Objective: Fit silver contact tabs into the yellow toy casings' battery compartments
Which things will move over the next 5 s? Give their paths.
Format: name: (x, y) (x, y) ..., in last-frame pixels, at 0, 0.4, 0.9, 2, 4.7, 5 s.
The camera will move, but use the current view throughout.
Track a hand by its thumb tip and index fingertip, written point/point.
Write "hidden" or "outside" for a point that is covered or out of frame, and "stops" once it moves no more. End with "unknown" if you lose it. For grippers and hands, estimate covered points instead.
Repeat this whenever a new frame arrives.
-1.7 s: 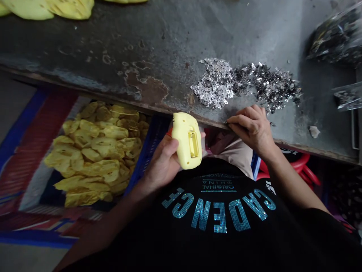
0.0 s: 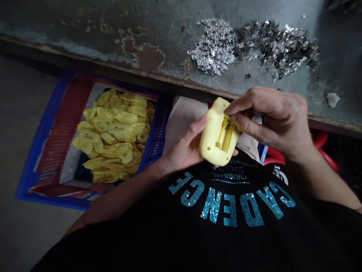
silver contact tab: (228, 117) (227, 123) (228, 123) (231, 125) hidden hidden
left hand: (216, 115)/(233, 114) (212, 117)/(234, 116) (212, 115)/(238, 113) (218, 122)/(225, 112) unknown
right hand: (228, 117)/(223, 119) (231, 120)/(224, 125) (240, 124)/(226, 123) (228, 127)/(224, 98) unknown

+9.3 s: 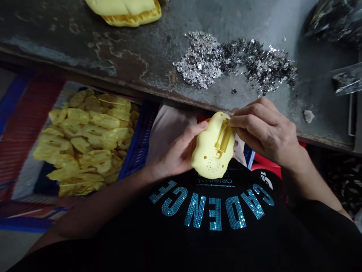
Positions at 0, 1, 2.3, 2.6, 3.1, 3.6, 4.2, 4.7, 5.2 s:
yellow toy casing: (214, 146) (212, 148) (218, 151) (216, 151) (201, 142) (186, 115) (203, 124) (211, 138) (210, 147)
silver contact tab: (227, 122) (222, 124) hidden hidden hidden (192, 133) (204, 141) (211, 154) (212, 161)
silver contact tab: hidden hidden hidden hidden hidden (246, 95) (251, 104) (224, 129) (217, 136)
left hand: (213, 120)/(227, 116) (211, 128)/(225, 128) (220, 152)/(225, 138) (215, 148)/(222, 138) (194, 160)/(193, 111) (170, 110)/(196, 102) (181, 108)/(217, 115) (197, 121)/(227, 127) (195, 127)/(227, 130)
right hand: (234, 130)/(222, 128) (236, 135)/(222, 122) (228, 136)/(229, 128) (225, 137)/(227, 129) (216, 119)/(210, 119) (249, 97)/(243, 97) (252, 105)/(249, 106) (226, 134)/(224, 133) (222, 147)/(217, 143)

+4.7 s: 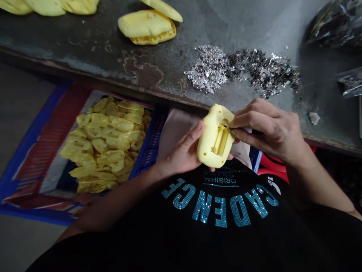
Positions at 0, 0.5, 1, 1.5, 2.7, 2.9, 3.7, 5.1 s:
yellow toy casing: (216, 136) (215, 144) (215, 142) (216, 144) (223, 147) (222, 147) (200, 127) (219, 146)
silver contact tab: (216, 151) (217, 157) (215, 154) (216, 158) hidden hidden hidden (219, 161)
silver contact tab: (228, 128) (222, 134) (223, 132) (223, 134) (230, 141) (230, 143) hidden hidden
left hand: (204, 120)/(231, 127) (203, 125)/(231, 129) (206, 126)/(231, 126) (205, 129)/(231, 126) (219, 147)/(225, 121) (218, 154)/(222, 126) (190, 128)/(199, 110) (206, 138)/(227, 124)
right hand: (230, 132)/(228, 131) (226, 143)/(222, 141) (237, 135)/(225, 135) (233, 140)/(218, 137) (229, 144)/(222, 116) (224, 144)/(222, 116) (218, 107)/(214, 100) (227, 124)/(234, 132)

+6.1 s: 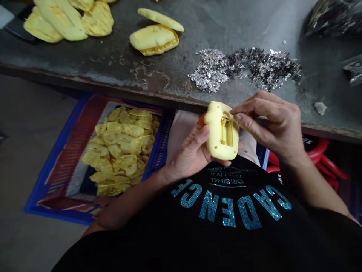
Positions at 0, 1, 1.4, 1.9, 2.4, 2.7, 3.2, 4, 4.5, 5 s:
yellow toy casing: (222, 131) (188, 113) hidden hidden hidden hidden hidden hidden hidden hidden
yellow toy casing: (161, 19) (161, 19) (161, 24) (182, 89) (224, 118) (220, 119) (219, 120) (217, 121) (222, 126) (222, 134)
silver contact tab: hidden hidden hidden hidden hidden (259, 96) (257, 94) (245, 104) (234, 111) (233, 115)
left hand: (211, 123)/(225, 108) (183, 120)/(191, 120) (107, 147)/(120, 139) (159, 90)/(186, 101) (216, 103)/(231, 112) (212, 103)/(227, 113) (210, 107)/(224, 113) (209, 106)/(225, 113) (216, 111)/(232, 115) (217, 117)/(237, 123)
right hand: (234, 114)/(229, 117) (189, 108)/(178, 88) (169, 36)/(175, 34) (203, 92)/(196, 87) (274, 96)/(268, 96) (263, 99)/(257, 97) (259, 94)/(260, 94) (249, 105)/(247, 105) (238, 112)/(235, 113) (235, 121)/(231, 118)

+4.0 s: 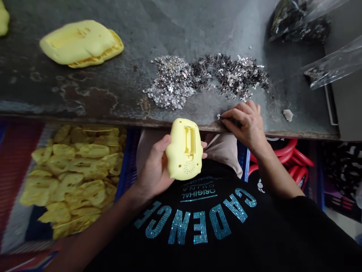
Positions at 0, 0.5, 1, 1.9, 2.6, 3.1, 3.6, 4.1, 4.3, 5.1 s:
yellow toy casing: (185, 150) (187, 164) (188, 172) (190, 174) (189, 174) (176, 166) (108, 131) (143, 136) (156, 140) (179, 164)
silver contact tab: (219, 116) (203, 136) (201, 141) (201, 147) (205, 150) (190, 151) (174, 152) (157, 153) (163, 157) (187, 175)
silver contact tab: hidden hidden hidden hidden hidden hidden hidden (208, 95) (209, 114) (192, 147)
left hand: (173, 132)/(196, 133) (179, 143)/(202, 139) (181, 150)/(209, 147) (180, 154)/(212, 143) (192, 169)/(200, 159) unknown
right hand: (223, 118)/(221, 118) (206, 139)/(204, 137) (205, 150)/(201, 143) (212, 146)/(202, 144) (200, 153)/(202, 145) (178, 152)/(183, 140) (199, 104)/(199, 104) (211, 97)/(210, 99) (213, 113)/(209, 114) (193, 154)/(195, 148)

